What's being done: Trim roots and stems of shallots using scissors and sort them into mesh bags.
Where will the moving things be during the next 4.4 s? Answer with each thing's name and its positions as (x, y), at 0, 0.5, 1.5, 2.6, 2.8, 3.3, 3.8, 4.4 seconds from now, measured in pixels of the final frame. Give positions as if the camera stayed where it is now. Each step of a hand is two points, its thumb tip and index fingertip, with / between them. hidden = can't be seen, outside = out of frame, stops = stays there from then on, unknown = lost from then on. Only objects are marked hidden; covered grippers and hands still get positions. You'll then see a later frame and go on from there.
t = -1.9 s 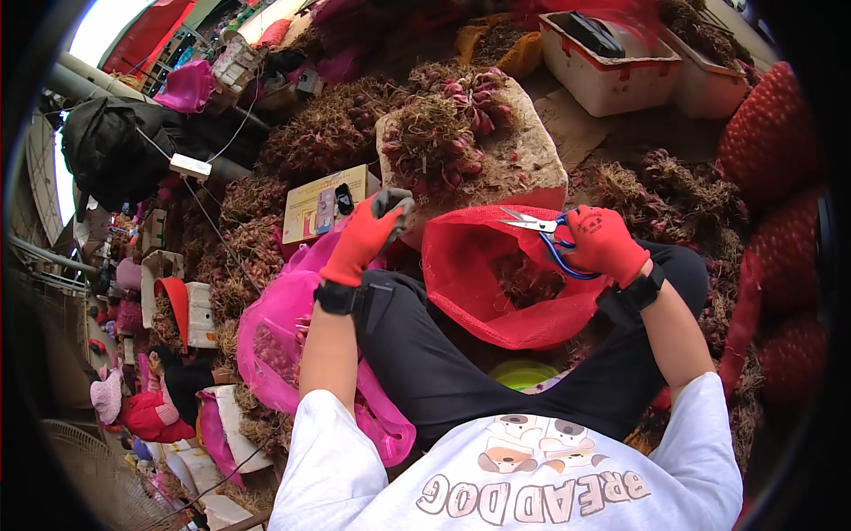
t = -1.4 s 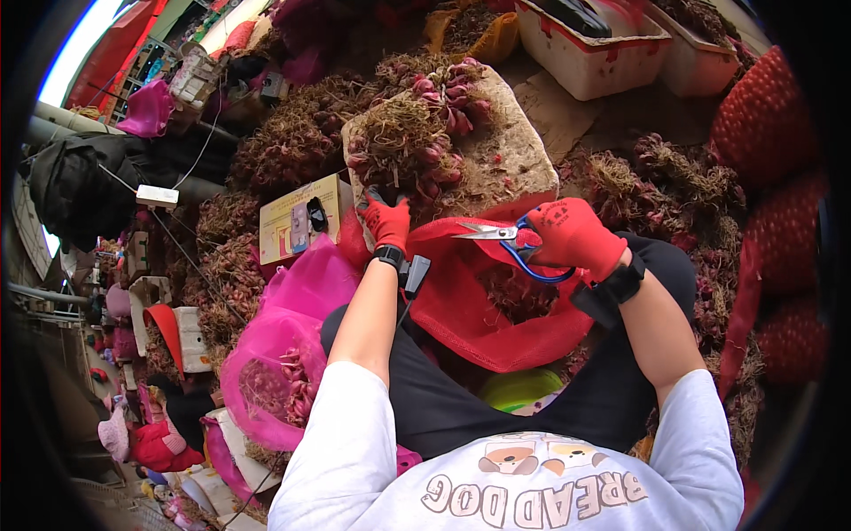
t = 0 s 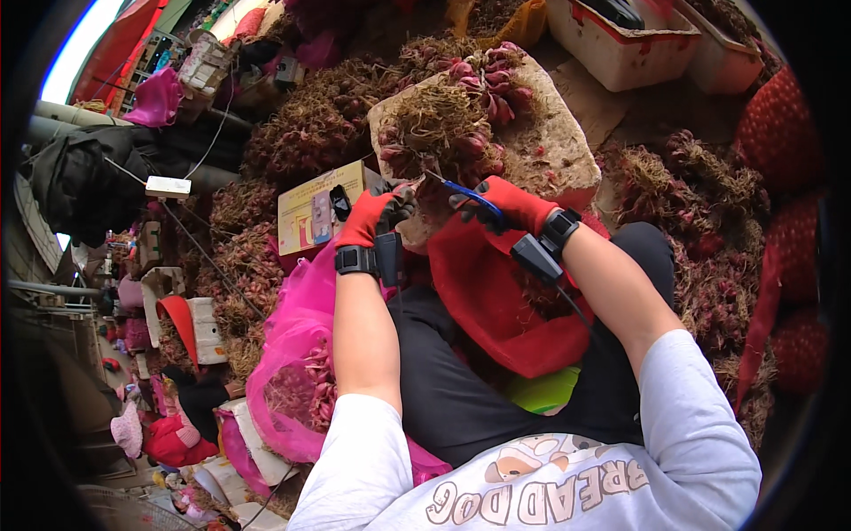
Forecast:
blue-handled scissors: (465, 192) (574, 222) (585, 251) (593, 253) (591, 253) (573, 267) (594, 274) (579, 266)
small shallot cluster with roots: (410, 196) (549, 274) (557, 294) (558, 283) (559, 285) (556, 281) (563, 287) (562, 289)
left hand: (401, 193)/(407, 186) (551, 283)/(550, 259) (560, 295)/(569, 294) (554, 292)/(555, 252) (552, 294)/(556, 254) (560, 290)/(562, 261) (557, 296)/(559, 263) (551, 291)/(558, 278)
right hand: (462, 199)/(468, 215) (568, 260)/(562, 260) (576, 288)/(575, 272) (586, 288)/(582, 278) (582, 296)/(577, 276) (571, 296)/(579, 263) (572, 314)/(580, 271) (573, 302)/(571, 288)

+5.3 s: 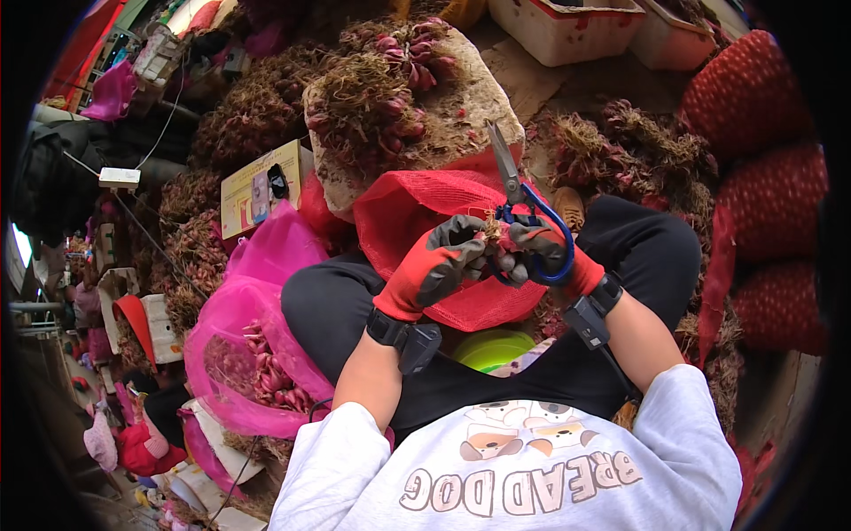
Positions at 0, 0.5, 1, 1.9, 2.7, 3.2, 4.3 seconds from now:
blue-handled scissors: (519, 196) (521, 190) (524, 198) (492, 224) (487, 216) (505, 199) (504, 186)
small shallot cluster with roots: (495, 236) (486, 229) (490, 236) (474, 233) (475, 234) (475, 232) (479, 244)
left hand: (476, 238)/(485, 228) (427, 209)/(437, 199) (473, 230)/(483, 233) (471, 234)/(481, 235) (478, 239)/(487, 237) (480, 245)/(488, 233) (464, 223)/(485, 234)
right hand: (520, 231)/(511, 232) (522, 223)/(506, 222) (508, 218)/(502, 226) (495, 258)/(493, 228) (485, 250)/(487, 229) (490, 234)/(487, 225) (491, 234)/(490, 218)

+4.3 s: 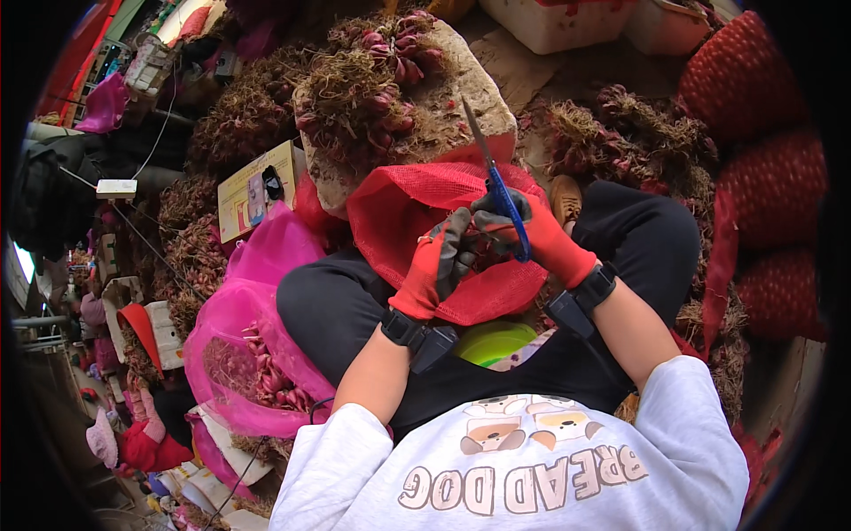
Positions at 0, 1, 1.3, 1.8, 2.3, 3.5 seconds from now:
blue-handled scissors: (495, 177) (494, 179) (528, 169) (510, 200) (510, 219) (486, 194)
small shallot cluster with roots: (472, 236) (465, 218) (476, 224) (432, 244) hidden (470, 222)
open red mesh bag: (445, 243) (445, 243) (445, 243) (457, 236) (470, 228) (470, 229)
left hand: (456, 216)/(478, 226) (465, 235)/(472, 224) (466, 242)/(464, 226) (430, 245)/(419, 239) (484, 301)/(474, 285) (464, 218)/(482, 214)
right hand: (483, 226)/(482, 210) (492, 224)/(484, 212) (500, 200)/(501, 191) (518, 216)/(530, 205) (531, 232)/(532, 215) (479, 233)/(476, 212)

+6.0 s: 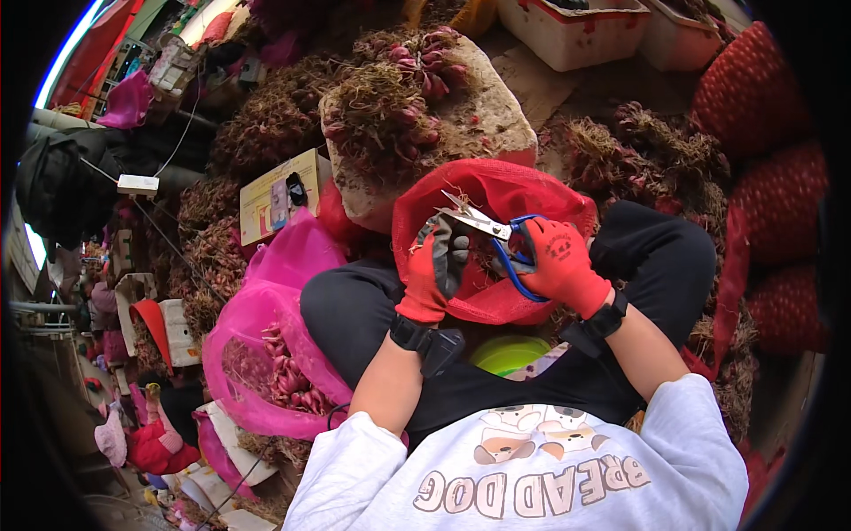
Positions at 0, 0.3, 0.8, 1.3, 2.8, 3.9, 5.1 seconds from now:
blue-handled scissors: (507, 234) (509, 233) (522, 231) (524, 228) (519, 231) (546, 196) (549, 194)
small shallot cluster with roots: (449, 214) (451, 215) (451, 208) (452, 198) (461, 201) (496, 220) (483, 221)
left hand: (440, 219)/(448, 216) (440, 219)/(451, 216) (448, 215)/(453, 204) (444, 216)/(449, 198) (450, 220)/(447, 197) (472, 223)/(480, 210) (463, 218)/(481, 219)
right hand: (505, 267)/(521, 232) (513, 266)/(527, 231) (524, 261)/(535, 239) (523, 258)/(537, 234) (519, 259)/(528, 240) (521, 231)/(516, 211) (529, 218)/(517, 216)

